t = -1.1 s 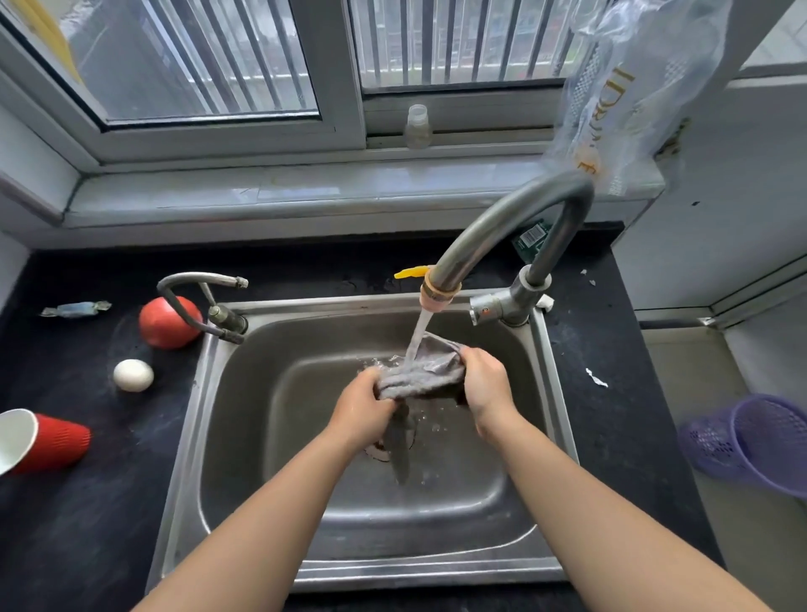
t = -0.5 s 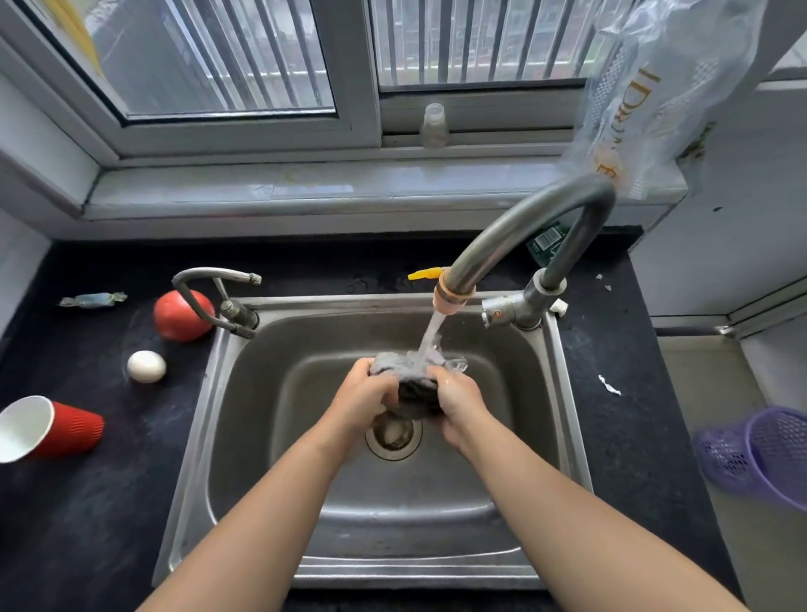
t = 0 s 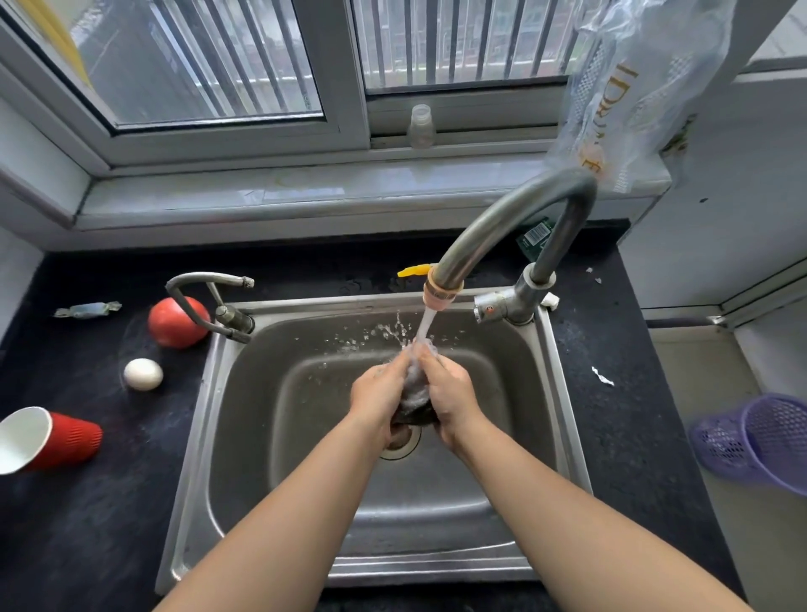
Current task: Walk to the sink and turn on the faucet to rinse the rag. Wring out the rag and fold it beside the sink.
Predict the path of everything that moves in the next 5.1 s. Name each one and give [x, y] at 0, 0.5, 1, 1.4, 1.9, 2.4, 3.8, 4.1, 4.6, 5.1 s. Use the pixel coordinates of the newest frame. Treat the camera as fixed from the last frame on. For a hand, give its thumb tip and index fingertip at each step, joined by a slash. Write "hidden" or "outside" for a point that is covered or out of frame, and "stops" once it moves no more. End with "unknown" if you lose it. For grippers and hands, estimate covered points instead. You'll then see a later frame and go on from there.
gray rag: [415, 389] [402, 404] [410, 410] [417, 415] [425, 422] [422, 417] [436, 472] [449, 463] [473, 476] [643, 486]
left hand: [424, 346]/[423, 366] [385, 339]/[427, 379] [410, 399]/[404, 405] [429, 417]/[422, 421] [408, 379]/[392, 388] [401, 375]/[398, 379] [443, 431]/[409, 413] [465, 469]/[442, 423] [483, 486]/[470, 429] [672, 514]/[621, 471]
right hand: [410, 347]/[399, 360] [389, 381]/[389, 374] [432, 393]/[419, 407] [423, 415]/[411, 418] [465, 315]/[490, 338] [481, 314]/[494, 330] [444, 470]/[420, 450] [464, 446]/[450, 433] [486, 455]/[478, 443] [667, 478]/[663, 446]

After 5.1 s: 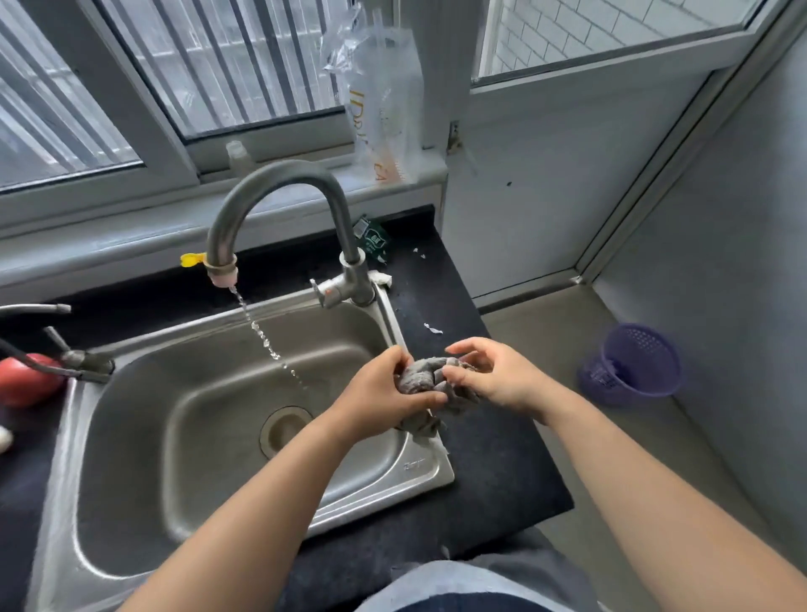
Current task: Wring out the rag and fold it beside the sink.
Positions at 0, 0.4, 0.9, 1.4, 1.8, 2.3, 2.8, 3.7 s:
gray rag: [429, 387] [517, 399] [496, 408] [508, 373] [508, 378] [489, 384] [492, 391] [485, 407]
left hand: [444, 398]/[411, 381] [498, 387]/[494, 391] [508, 408]/[485, 386] [506, 371]/[502, 369] [483, 356]/[472, 345] [462, 381]/[458, 351] [483, 367]/[479, 356] [456, 397]/[446, 374]
right hand: [444, 376]/[443, 356] [545, 341]/[542, 327] [498, 379]/[496, 369] [512, 356]/[504, 342] [507, 337]/[504, 329] [512, 378]/[494, 337] [528, 343]/[528, 343] [492, 381]/[485, 368]

